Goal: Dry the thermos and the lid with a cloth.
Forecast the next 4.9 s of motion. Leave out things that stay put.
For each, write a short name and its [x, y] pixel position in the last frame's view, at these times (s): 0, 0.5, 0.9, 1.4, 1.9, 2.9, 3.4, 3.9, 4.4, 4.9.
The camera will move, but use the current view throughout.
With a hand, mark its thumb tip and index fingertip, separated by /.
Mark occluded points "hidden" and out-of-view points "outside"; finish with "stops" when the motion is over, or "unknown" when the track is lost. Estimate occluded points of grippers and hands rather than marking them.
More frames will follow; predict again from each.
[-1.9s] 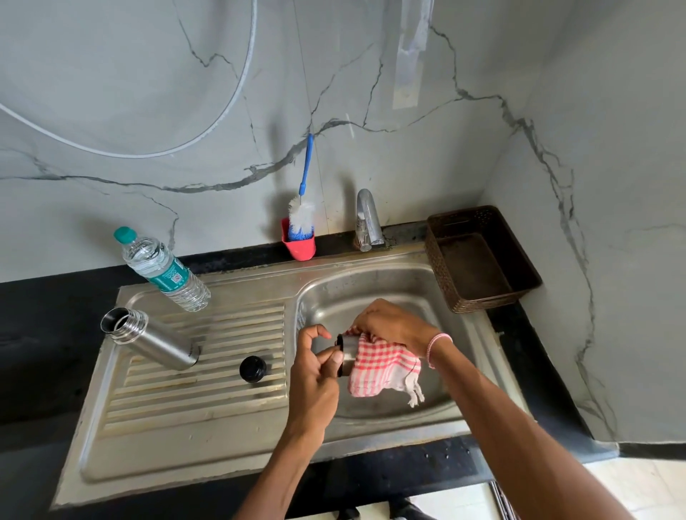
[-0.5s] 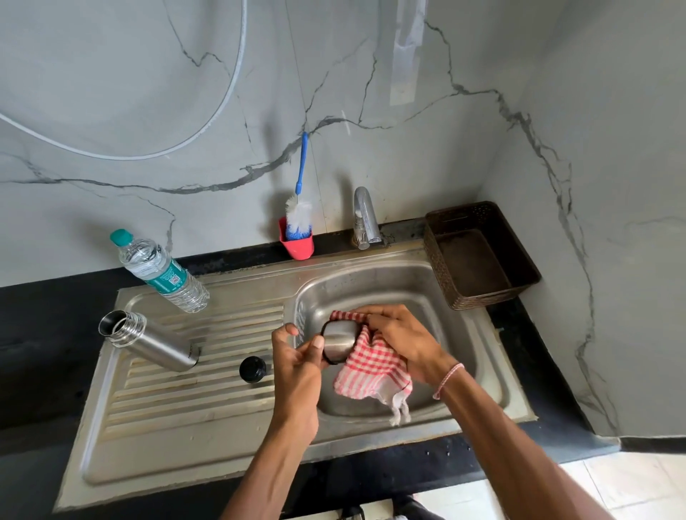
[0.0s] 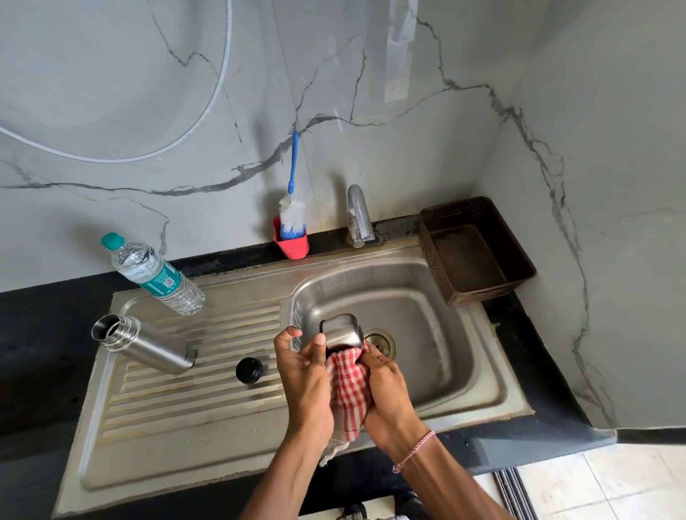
steel thermos cup lid: [342, 333] [348, 336] [320, 334] [329, 342] [333, 346] [340, 363] [343, 329] [331, 336] [255, 345] [250, 325]
red and white checkered cloth: [348, 391] [350, 409] [370, 365] [352, 374] [352, 374] [354, 337] [367, 415] [383, 378] [354, 384] [340, 358]
left hand: [319, 335]/[305, 330] [336, 351]/[336, 348] [301, 333]/[289, 337] [311, 340]/[302, 332] [327, 353]/[311, 336] [334, 356]/[327, 340] [331, 341]/[320, 335] [314, 348]/[300, 341] [239, 360]/[238, 344] [233, 337]/[238, 323]
right hand: [355, 354]/[340, 349] [348, 362]/[341, 372] [380, 348]/[369, 338] [354, 357]/[342, 317] [354, 353]/[339, 322] [360, 368]/[337, 352] [369, 373]/[354, 369] [395, 347]/[380, 339] [359, 351]/[347, 345] [346, 330]/[336, 325]

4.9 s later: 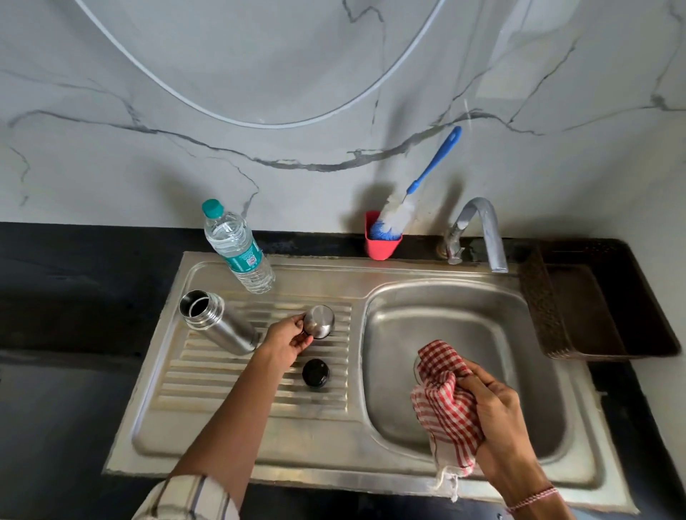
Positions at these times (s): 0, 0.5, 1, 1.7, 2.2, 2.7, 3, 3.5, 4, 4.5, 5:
red and white checkered cloth: [446, 405] [432, 400] [434, 398] [423, 377] [440, 375] [438, 368] [443, 389] [443, 389] [465, 356] [465, 363] [467, 354]
left hand: [301, 330]/[309, 317] [302, 323]/[313, 316] [302, 324]/[310, 316] [420, 344]/[429, 344] [436, 363]/[442, 355] [394, 321]/[407, 323] [402, 334]/[416, 338] [440, 374]/[420, 341] [442, 368]/[437, 335] [423, 344]/[432, 326] [424, 333]/[437, 310]
right hand: [458, 375]/[445, 364] [445, 367]/[433, 358] [446, 368]/[435, 354] [441, 364]/[428, 340] [438, 384]/[430, 363] [467, 366]/[451, 342] [469, 361]/[450, 348] [476, 387]/[462, 356] [505, 368]/[508, 335] [524, 352]/[520, 331] [524, 342]/[515, 329]

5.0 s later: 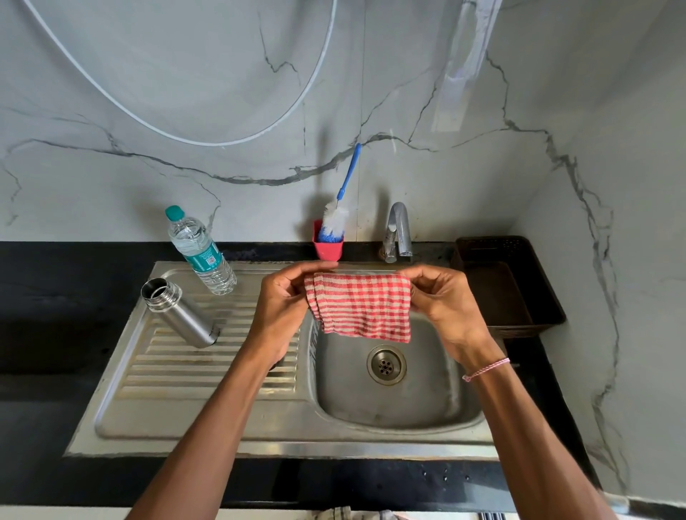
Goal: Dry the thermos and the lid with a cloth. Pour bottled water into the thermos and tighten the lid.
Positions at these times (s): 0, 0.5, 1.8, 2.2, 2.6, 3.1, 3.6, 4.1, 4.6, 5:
red and white checkered cloth: [360, 306] [359, 317] [507, 264] [495, 274] [486, 280] stops
clear plastic water bottle: [202, 254] [202, 254] [202, 254] [202, 254] [202, 254] [202, 254] [202, 254] [201, 249] [202, 221] [268, 252]
teal bottle cap: [175, 213] [175, 213] [175, 213] [175, 213] [175, 213] [175, 213] [175, 213] [177, 209] [163, 154] [230, 166]
left hand: [326, 289]/[332, 269] [324, 300]/[331, 286] [492, 277]/[495, 262] [494, 280]/[485, 254] [449, 292]/[450, 276] [249, 249]/[245, 232] [154, 210]/[154, 197] [187, 219]/[186, 199] [178, 169]/[140, 138] [250, 185]/[239, 153]
right hand: [396, 289]/[390, 282] [393, 300]/[389, 287] [546, 269]/[533, 254] [517, 274]/[519, 255] [493, 243]/[495, 226] [298, 231]/[299, 220] [189, 251]/[207, 220] [178, 255]/[199, 225] [184, 230]/[197, 188] [239, 250]/[256, 212]

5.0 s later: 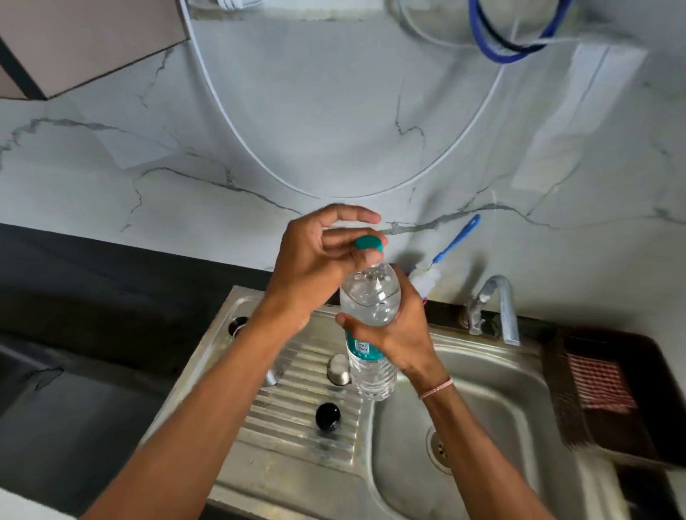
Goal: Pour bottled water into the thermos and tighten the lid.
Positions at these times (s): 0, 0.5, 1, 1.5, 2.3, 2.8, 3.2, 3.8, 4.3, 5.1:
clear plastic water bottle: [371, 325] [439, 364] [446, 381] [436, 401] [407, 446] [399, 435] [419, 431] [447, 431] [526, 442] [556, 475]
teal bottle cap: [369, 246] [445, 294] [452, 312] [384, 334] [290, 483] stops
stainless steel thermos: [253, 348] [253, 348] [253, 348] [253, 348] [253, 348] [253, 348] [253, 348] [286, 324] [416, 383] [432, 411]
left hand: [379, 263]/[373, 227] [455, 297]/[452, 273] [477, 316]/[446, 306] [390, 339]/[389, 321] [298, 491]/[292, 467] [278, 405]/[250, 381] [256, 354]/[219, 342] [309, 319]/[279, 296] [450, 410]/[429, 356] [466, 444]/[442, 389]
right hand: [343, 319]/[366, 280] [406, 348]/[454, 314] [411, 369]/[459, 328] [404, 394]/[439, 352] [370, 451]/[401, 401] [365, 441]/[393, 394] [383, 432]/[416, 392] [409, 427]/[449, 394] [485, 435]/[529, 382] [520, 493]/[508, 405]

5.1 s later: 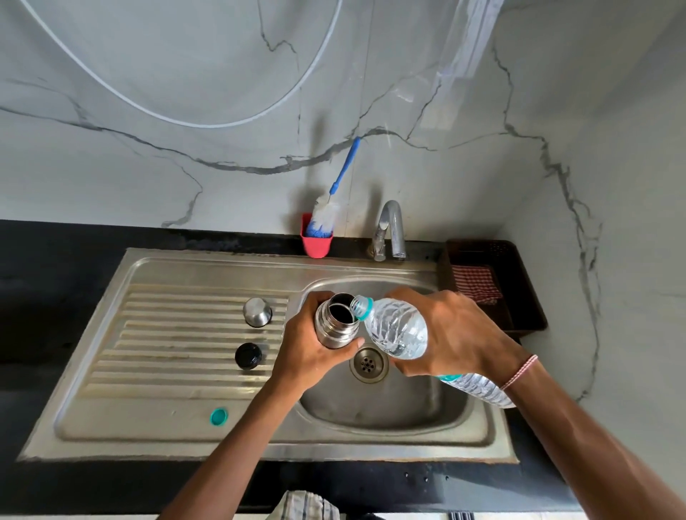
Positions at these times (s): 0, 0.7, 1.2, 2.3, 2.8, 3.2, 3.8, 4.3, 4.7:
clear plastic water bottle: [423, 346] [408, 362] [436, 363] [461, 364] [450, 361] [445, 361] [444, 358] [444, 355] [444, 351]
stainless steel thermos: [334, 325] [313, 349] [339, 338] [347, 347] [340, 343] [335, 342] [331, 337] stops
left hand: [359, 342]/[336, 301] [335, 373]/[317, 326] [365, 357]/[345, 312] [373, 365]/[354, 324] [365, 363]/[349, 322] [362, 360]/[345, 318] [357, 356]/[341, 317] stops
right hand: [393, 363]/[386, 299] [378, 382]/[366, 313] [407, 385]/[393, 317] [431, 390]/[410, 313] [422, 386]/[403, 311] [414, 383]/[396, 308] [413, 381]/[397, 305] [413, 378]/[395, 300] [413, 374]/[397, 297]

